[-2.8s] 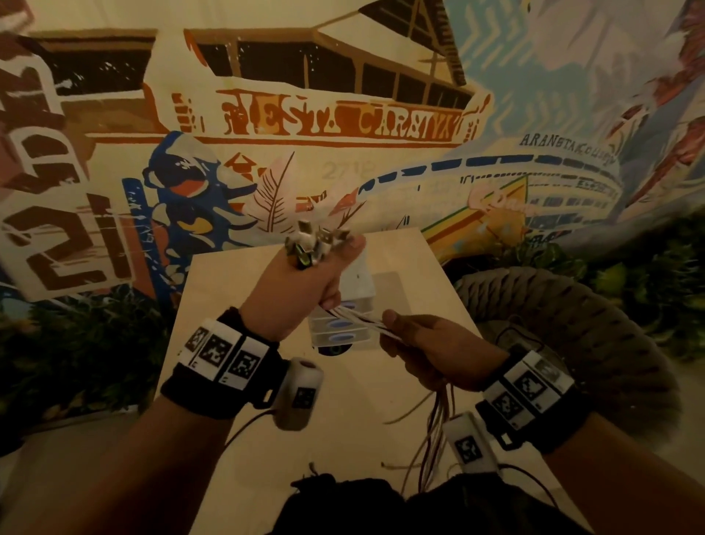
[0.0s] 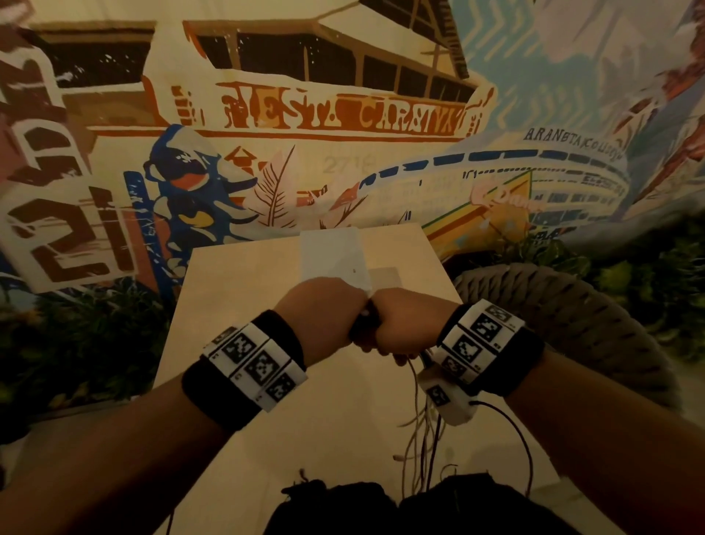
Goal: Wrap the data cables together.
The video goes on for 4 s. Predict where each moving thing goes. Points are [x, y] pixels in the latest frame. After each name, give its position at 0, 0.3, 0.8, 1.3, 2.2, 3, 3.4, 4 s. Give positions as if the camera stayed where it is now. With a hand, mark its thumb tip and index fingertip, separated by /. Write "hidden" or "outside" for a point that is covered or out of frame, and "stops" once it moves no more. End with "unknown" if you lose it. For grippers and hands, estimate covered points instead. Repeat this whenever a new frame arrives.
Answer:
bundle of black and white data cables: [365, 322] [364, 295] [349, 277] [317, 266] [364, 331] [379, 344] [372, 316] [354, 268]
left hand: [357, 325]/[352, 319] [375, 337]/[377, 263] [385, 266]/[398, 278] [360, 261]/[337, 285] [361, 330]/[359, 325] unknown
right hand: [363, 340]/[372, 348] [365, 321]/[385, 330] [350, 317]/[344, 306] [374, 318]/[378, 344] [381, 317]/[380, 341] [370, 363]/[388, 365] [379, 338]/[408, 346] [344, 326]/[345, 317]

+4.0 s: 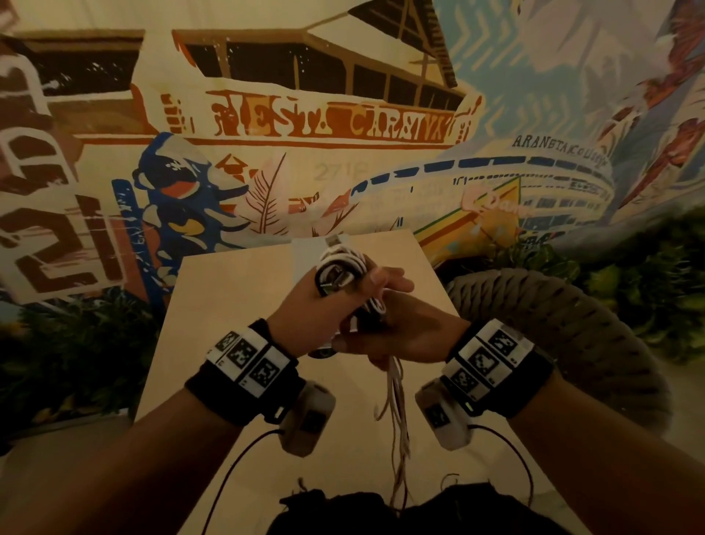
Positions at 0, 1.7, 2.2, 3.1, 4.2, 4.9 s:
bundle of black and white data cables: [344, 278] [363, 335] [359, 339] [329, 280] [362, 359] [363, 364]
left hand: [380, 271]/[385, 285] [354, 336]/[341, 336] [356, 336]/[354, 320] [367, 271]/[375, 284] [352, 346]/[343, 355] [355, 349]/[357, 348]
right hand: [334, 336]/[335, 327] [347, 368]/[350, 352] [353, 351]/[368, 354] [343, 353]/[350, 361] [374, 342]/[383, 351] [332, 361]/[342, 373]

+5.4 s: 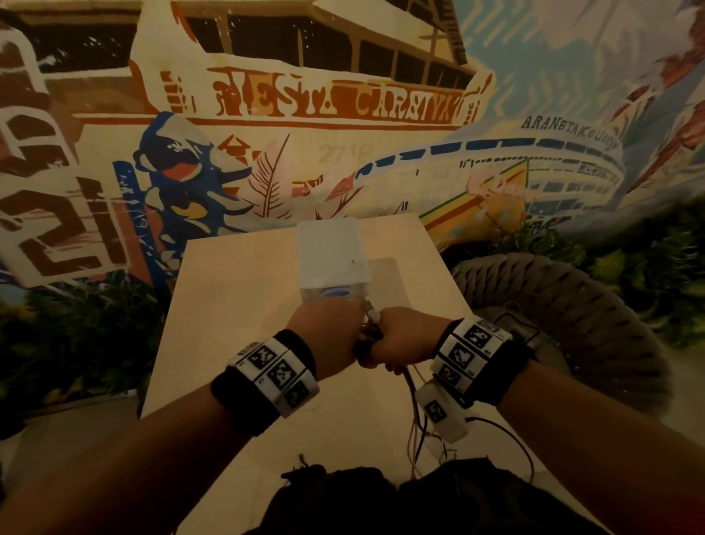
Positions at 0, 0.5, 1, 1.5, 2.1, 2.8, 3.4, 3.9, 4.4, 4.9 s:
bundle of black and white data cables: [369, 333] [381, 336] [378, 295] [353, 295] [343, 299] [362, 334] [361, 333] [350, 295] [310, 264] [350, 311]
left hand: [367, 332]/[369, 312] [374, 336]/[381, 317] [388, 352]/[388, 285] [401, 317]/[407, 301] [360, 315]/[355, 312] [362, 328]/[360, 319] [369, 334]/[379, 290] [387, 314]/[397, 278] [343, 262]/[348, 268] [361, 328]/[361, 313]
right hand: [363, 361]/[366, 358] [367, 361]/[365, 356] [374, 322]/[368, 321] [346, 326]/[331, 306] [374, 319]/[378, 344] [357, 298]/[355, 338] [356, 346]/[368, 347] [345, 324]/[352, 339] [363, 320]/[370, 346] [376, 288]/[357, 345]

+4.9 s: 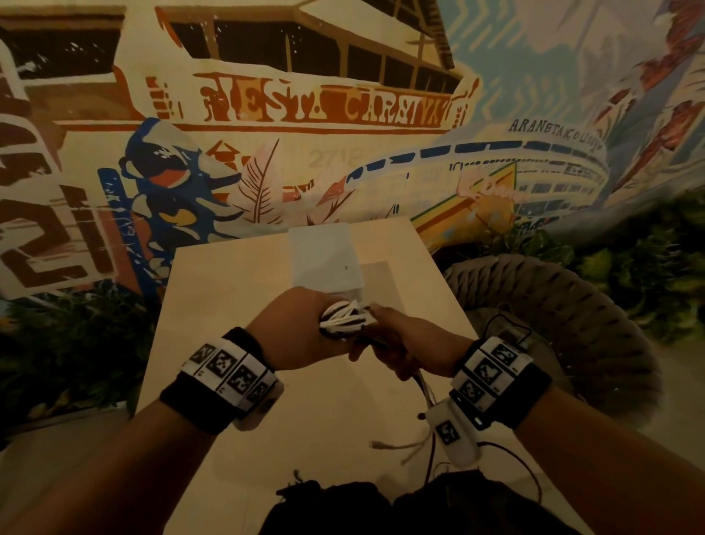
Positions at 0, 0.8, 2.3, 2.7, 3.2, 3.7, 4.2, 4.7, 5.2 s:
bundle of black and white data cables: [345, 320] [366, 334] [338, 287] [337, 297] [357, 339] [366, 360] [370, 344] [365, 345] [359, 319]
left hand: [357, 338]/[356, 322] [362, 336]/[348, 335] [377, 299]/[385, 285] [358, 314]/[360, 306] [366, 347]/[361, 330] [365, 353]/[371, 333] [357, 363]/[346, 359] [363, 344]/[383, 301] [376, 345]/[389, 285]
right hand: [370, 296]/[352, 355] [348, 365]/[350, 353] [342, 347]/[355, 358] [370, 328]/[382, 356] [379, 325]/[391, 349] [350, 333]/[376, 369] [361, 384]/[358, 358] [361, 362]/[381, 366] [361, 347]/[366, 353]

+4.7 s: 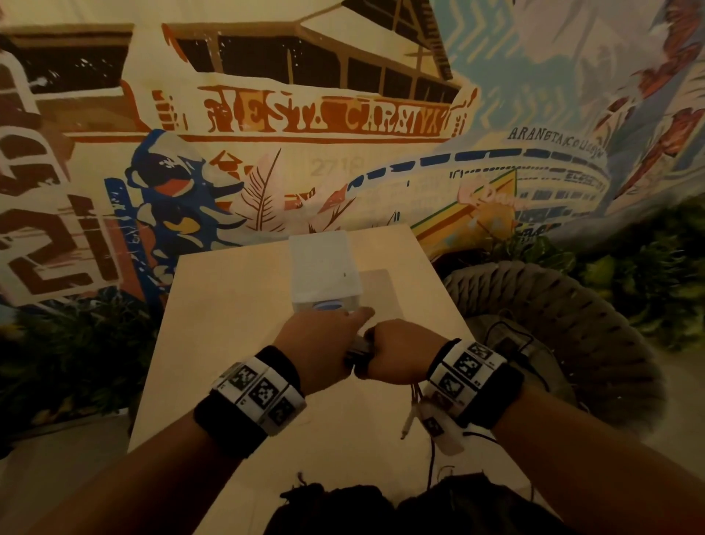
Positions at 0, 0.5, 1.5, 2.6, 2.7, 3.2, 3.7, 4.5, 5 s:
bundle of black and white data cables: [360, 352] [352, 325] [335, 321] [366, 355] [366, 358] [381, 356] [374, 358] [365, 369] [374, 334]
left hand: [358, 351]/[378, 308] [367, 352]/[381, 293] [370, 327]/[380, 323] [372, 363]/[380, 336] [362, 372]/[373, 342] [374, 354]/[376, 333] [373, 365]/[371, 336] [359, 361]/[354, 362] [371, 375]/[368, 304]
right hand: [356, 368]/[375, 372] [355, 353]/[359, 360] [334, 364]/[321, 352] [379, 346]/[370, 362] [378, 338]/[365, 355] [364, 378]/[356, 369] [363, 393]/[357, 384] [355, 389]/[372, 385] [375, 362]/[367, 360]

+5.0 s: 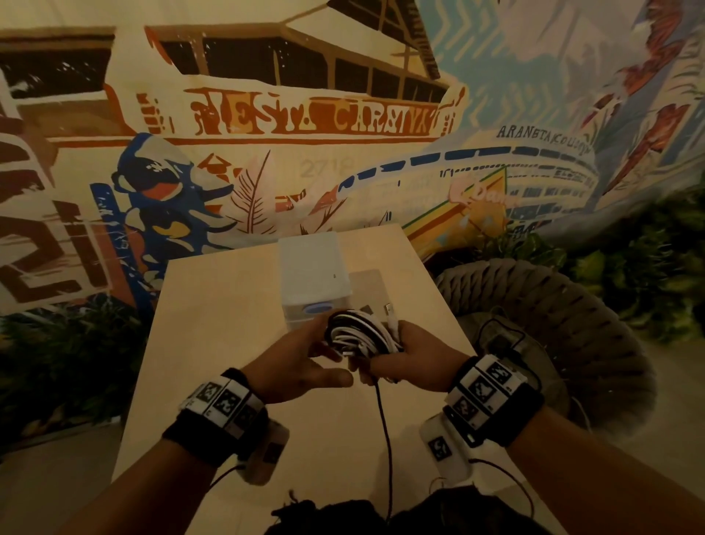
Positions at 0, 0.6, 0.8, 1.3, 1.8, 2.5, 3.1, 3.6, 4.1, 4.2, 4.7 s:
bundle of black and white data cables: [361, 335] [343, 332] [342, 329] [328, 317] [338, 349] [339, 368] [340, 361] [341, 356] [329, 330] [327, 328] [312, 317]
left hand: [358, 377]/[354, 306] [375, 342]/[388, 320] [378, 345]/[384, 324] [363, 338]/[372, 324] [341, 357]/[345, 334] [334, 367]/[332, 365] [332, 375]/[332, 349] [344, 375]/[357, 306] [355, 369]/[367, 307] [352, 351]/[365, 313] [348, 334]/[356, 308]
right hand: [362, 364]/[355, 362] [340, 360]/[315, 336] [337, 353]/[310, 333] [350, 400]/[331, 387] [351, 327]/[346, 369] [323, 400]/[323, 374] [335, 388]/[341, 383] [341, 376]/[343, 372] [325, 352]/[312, 346] [320, 347]/[305, 335] [337, 310]/[310, 361]

